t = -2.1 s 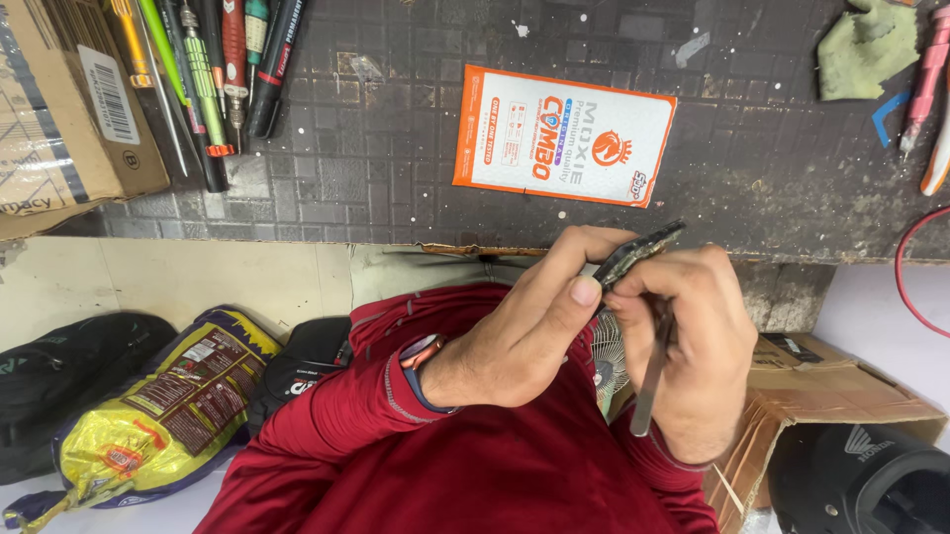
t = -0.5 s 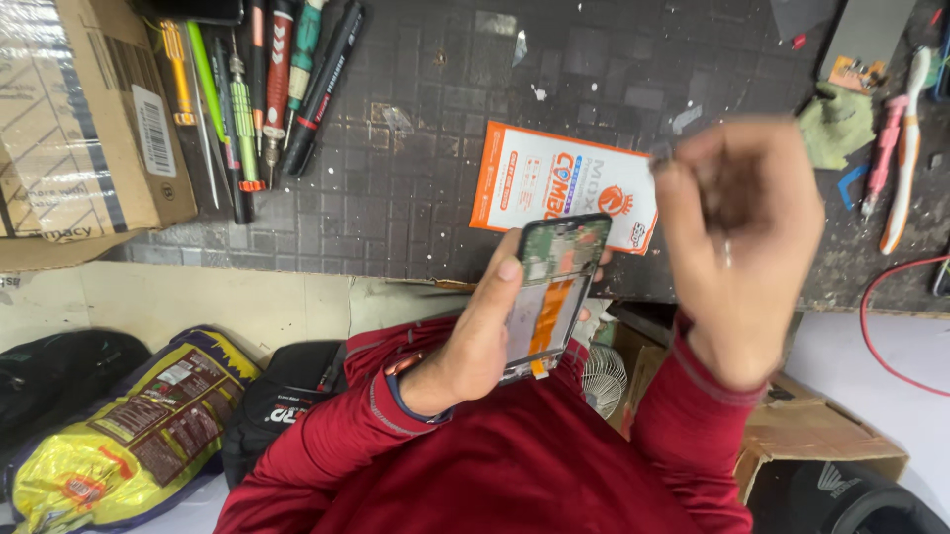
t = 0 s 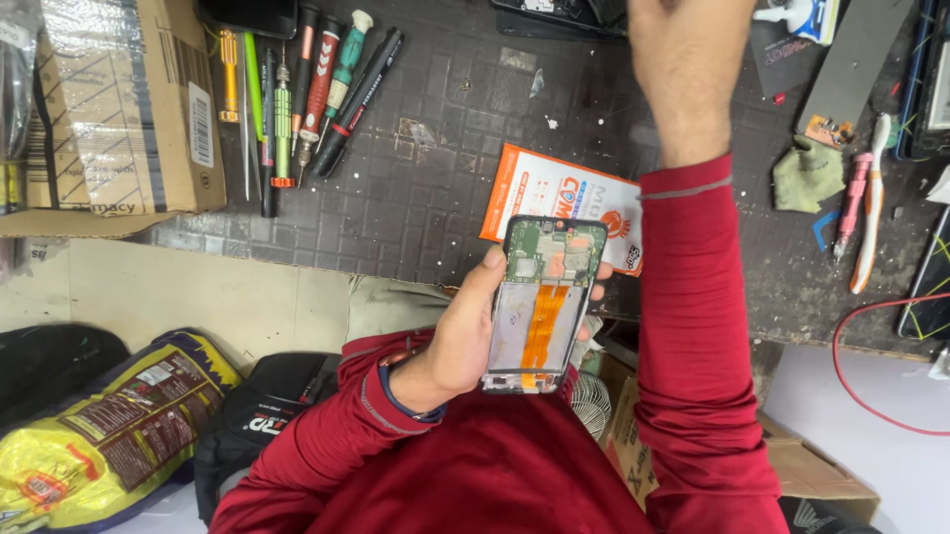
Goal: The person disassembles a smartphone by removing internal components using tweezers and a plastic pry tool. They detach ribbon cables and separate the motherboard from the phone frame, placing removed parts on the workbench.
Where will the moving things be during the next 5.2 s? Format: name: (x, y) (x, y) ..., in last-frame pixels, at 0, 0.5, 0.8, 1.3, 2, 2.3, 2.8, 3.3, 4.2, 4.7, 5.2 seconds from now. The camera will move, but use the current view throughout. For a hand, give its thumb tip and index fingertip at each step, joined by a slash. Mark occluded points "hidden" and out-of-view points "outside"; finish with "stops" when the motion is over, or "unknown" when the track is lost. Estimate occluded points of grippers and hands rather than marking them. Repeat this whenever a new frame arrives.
opened smartphone frame: (542, 304) (547, 315) (544, 325) (539, 333) (540, 331) (549, 337) (548, 338) (547, 335) (546, 332) (553, 333) (547, 322)
metal tweezers: (736, 234) (763, 193) (779, 169) (736, 262) (718, 336) (714, 317) (713, 348) (679, 328) (676, 335) (648, 329) (677, 353)
left hand: (494, 246)/(583, 241) (504, 253)/(592, 255) (504, 264)/(592, 269) (503, 266)/(587, 273) (498, 265)/(581, 270) (550, 300)/(590, 283) (558, 302)/(584, 279) (554, 299)/(580, 278) (552, 296)/(574, 271) (561, 299)/(580, 277) (550, 280)/(573, 254)

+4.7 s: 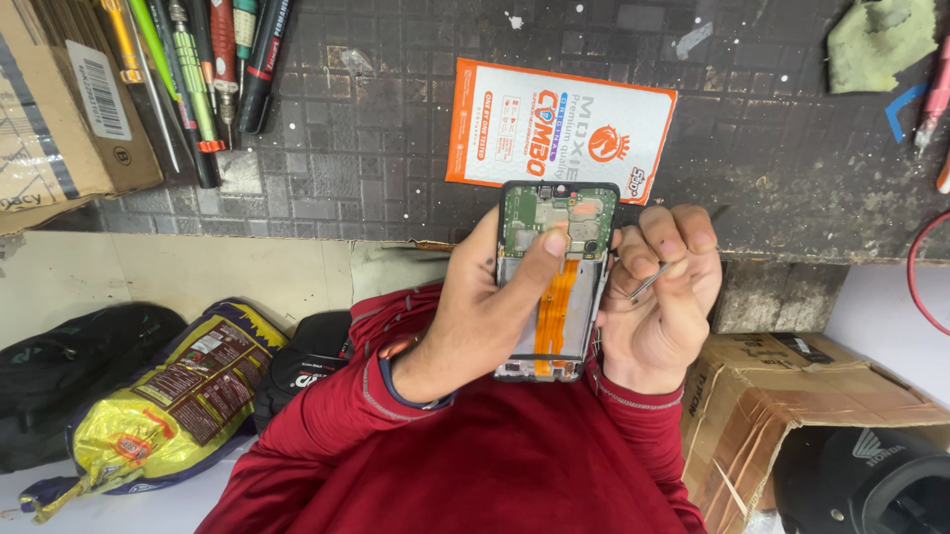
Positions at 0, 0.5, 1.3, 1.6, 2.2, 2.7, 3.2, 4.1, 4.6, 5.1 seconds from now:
opened smartphone frame: (552, 280) (543, 270) (547, 273) (546, 273) (546, 271) (538, 289) (535, 300) (553, 259) (555, 262) (563, 267)
metal tweezers: (668, 264) (703, 289) (727, 310) (718, 285) (679, 258) (661, 252) (691, 250) (587, 269) (585, 281) (602, 270)
left hand: (557, 242)/(581, 213) (540, 222)/(569, 187) (552, 226)/(581, 203) (530, 226)/(578, 196) (502, 253)/(517, 209) (486, 225)/(558, 226) (490, 233)/(501, 219) (536, 219)/(587, 200) (533, 222)/(581, 205) (547, 232)/(595, 208)
right hand: (674, 264)/(688, 247) (677, 306)/(708, 294) (664, 290)/(725, 283) (672, 269)/(711, 268) (656, 255)/(682, 255) (649, 249)/(673, 252) (682, 250)/(697, 248) (576, 249)/(590, 233) (570, 252)/(589, 239) (572, 260)/(606, 250)

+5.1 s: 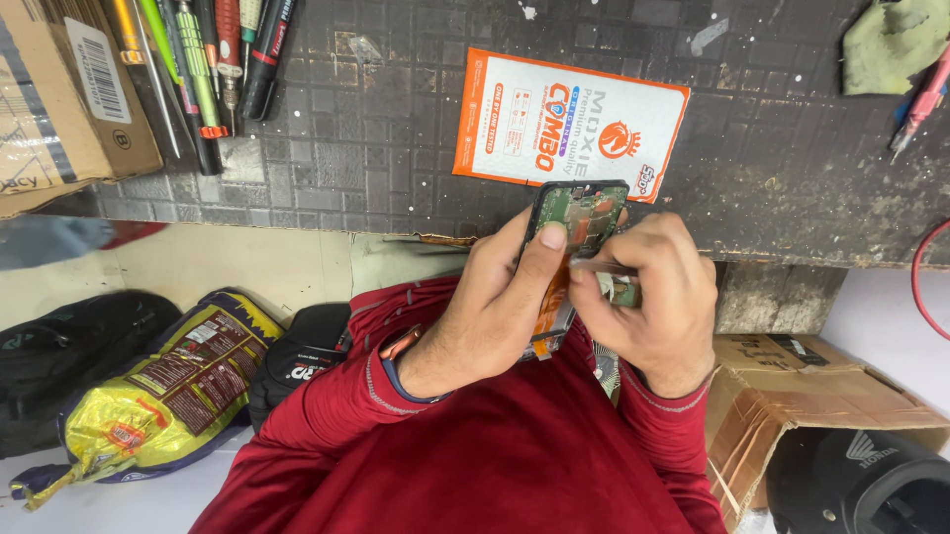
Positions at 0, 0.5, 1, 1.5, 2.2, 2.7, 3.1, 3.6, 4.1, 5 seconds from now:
opened smartphone frame: (567, 264) (557, 257) (567, 264) (560, 268) (539, 255) stops
metal tweezers: (606, 268) (567, 298) (591, 266) (607, 298) (670, 329) (598, 313) (610, 329) (571, 301) (560, 299) (550, 305)
left hand: (553, 229)/(601, 205) (546, 230)/(586, 198) (558, 242)/(598, 225) (555, 233)/(596, 203) (549, 264)/(571, 188) (551, 266)/(572, 187) (536, 215)/(568, 178) (546, 222)/(565, 178) (549, 218)/(568, 172) (543, 217)/(568, 171)
right hand: (575, 258)/(611, 248) (571, 247)/(575, 243) (566, 261)/(590, 243) (587, 276)/(609, 277) (581, 305)/(627, 261) (569, 286)/(578, 265) (566, 301)/(578, 292) (541, 307)/(572, 281) (542, 311)/(558, 283) (540, 305)/(554, 285)

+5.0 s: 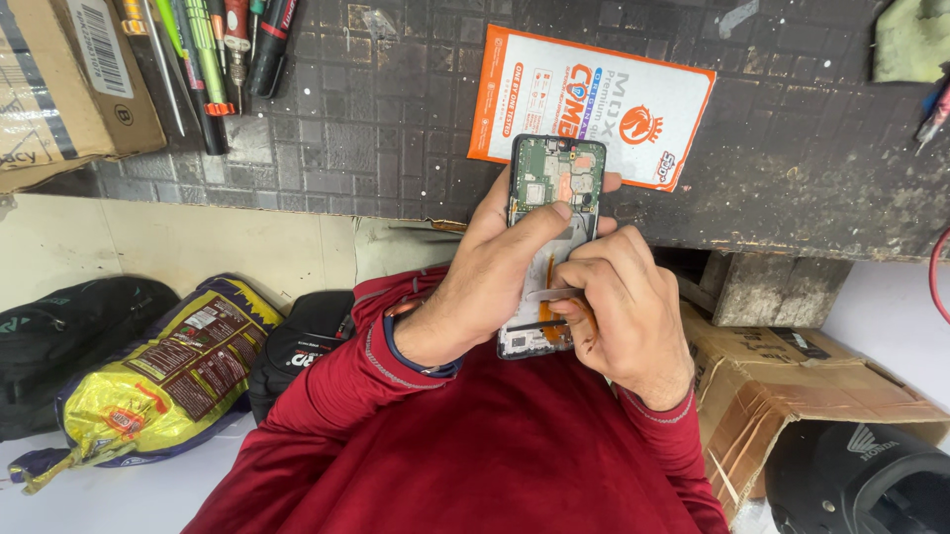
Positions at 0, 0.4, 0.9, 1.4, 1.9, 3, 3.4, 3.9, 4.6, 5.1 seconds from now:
opened smartphone frame: (552, 245) (554, 243) (559, 247) (564, 245) (564, 239) (564, 238) (564, 234) (564, 236) (541, 213) (522, 197)
metal tweezers: (560, 295) (566, 301) (594, 313) (582, 295) (561, 301) (573, 330) (571, 314) (571, 319) (742, 273) (701, 363)
left hand: (555, 205)/(582, 158) (559, 201)/(589, 155) (561, 212)/(598, 160) (555, 195)/(599, 153) (565, 189)/(596, 153) (575, 177)/(607, 149) (578, 177)/(604, 147) (577, 178)/(610, 150) (532, 143)/(581, 111) (501, 156)/(525, 107)
right hand: (550, 295)/(565, 275) (549, 298)/(568, 280) (550, 300)/(580, 284) (554, 297)/(572, 268) (548, 309)/(566, 282) (555, 313)/(560, 305) (556, 317)/(556, 301) (554, 320)/(557, 309) (716, 289)/(732, 263) (685, 360)/(714, 351)

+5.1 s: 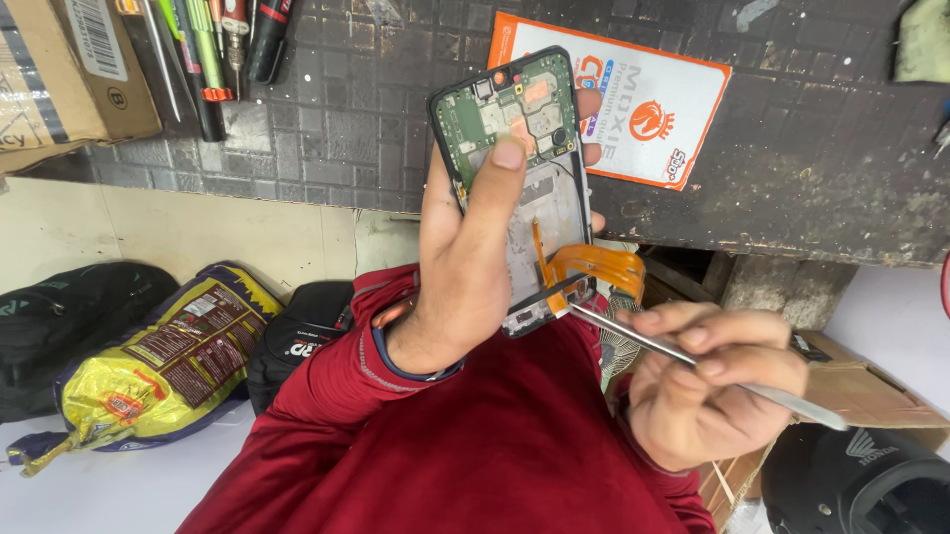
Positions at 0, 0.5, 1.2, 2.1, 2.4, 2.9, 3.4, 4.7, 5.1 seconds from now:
opened smartphone frame: (527, 193) (531, 189) (542, 187) (570, 194) (568, 183) (520, 187) (520, 188) (525, 191) (564, 220)
metal tweezers: (705, 366) (687, 340) (693, 332) (646, 220) (704, 241) (731, 333) (706, 336) (645, 375) (690, 363)
left hand: (507, 150)/(533, 100) (517, 173)/(534, 120) (533, 186)/(533, 128) (569, 190)/(575, 145) (557, 174)/(556, 123) (484, 161)/(523, 94) (484, 158)/(523, 97) (488, 149)/(529, 100) (536, 174)/(563, 119)
right hand: (689, 364)/(718, 354) (641, 320)/(707, 325) (636, 318)/(702, 311) (599, 255)/(605, 235) (658, 278)/(652, 255) (664, 330)/(715, 308) (631, 321)/(690, 307) (589, 358)/(658, 358) (657, 358)/(707, 354)

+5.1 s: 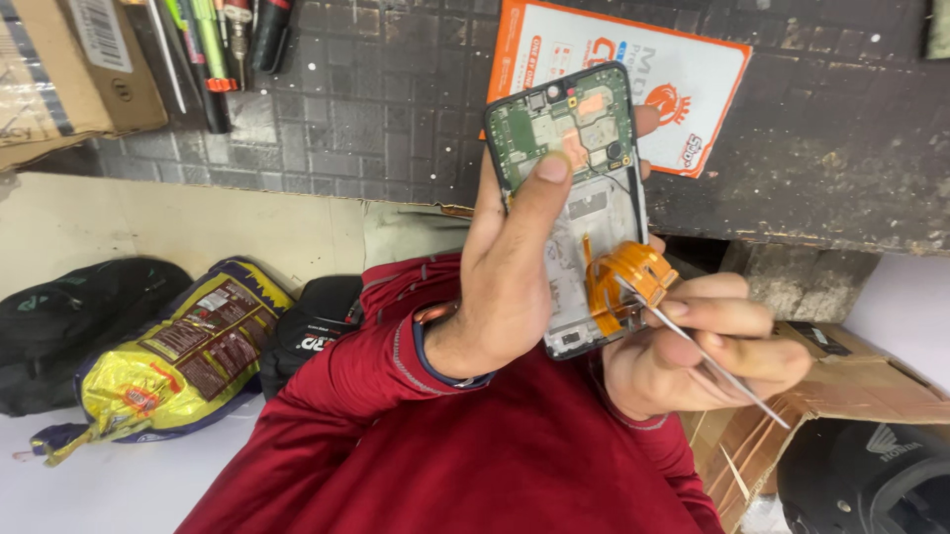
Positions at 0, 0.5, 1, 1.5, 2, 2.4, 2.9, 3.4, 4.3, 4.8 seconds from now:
opened smartphone frame: (574, 209) (558, 204) (557, 196) (577, 202) (578, 201) (578, 203) (586, 214) stops
metal tweezers: (705, 356) (774, 347) (896, 335) (777, 276) (679, 227) (640, 256) (623, 273) (634, 278) (605, 272) (594, 273)
left hand: (545, 162)/(573, 105) (532, 161)/(561, 99) (532, 154)/(560, 95) (564, 155)/(584, 106) (570, 157)/(590, 111) (569, 155)/(588, 114) (583, 158)/(599, 124) (574, 154)/(592, 115) (581, 154)/(592, 127) (588, 151)/(602, 122)
right hand: (671, 351)/(723, 346) (756, 334)/(787, 334) (887, 324)/(869, 304) (599, 296)/(630, 230) (606, 275)/(636, 217) (619, 268)/(619, 240) (635, 288)/(622, 255) (625, 275)/(624, 258) (586, 274)/(601, 250) (596, 285)/(593, 257)

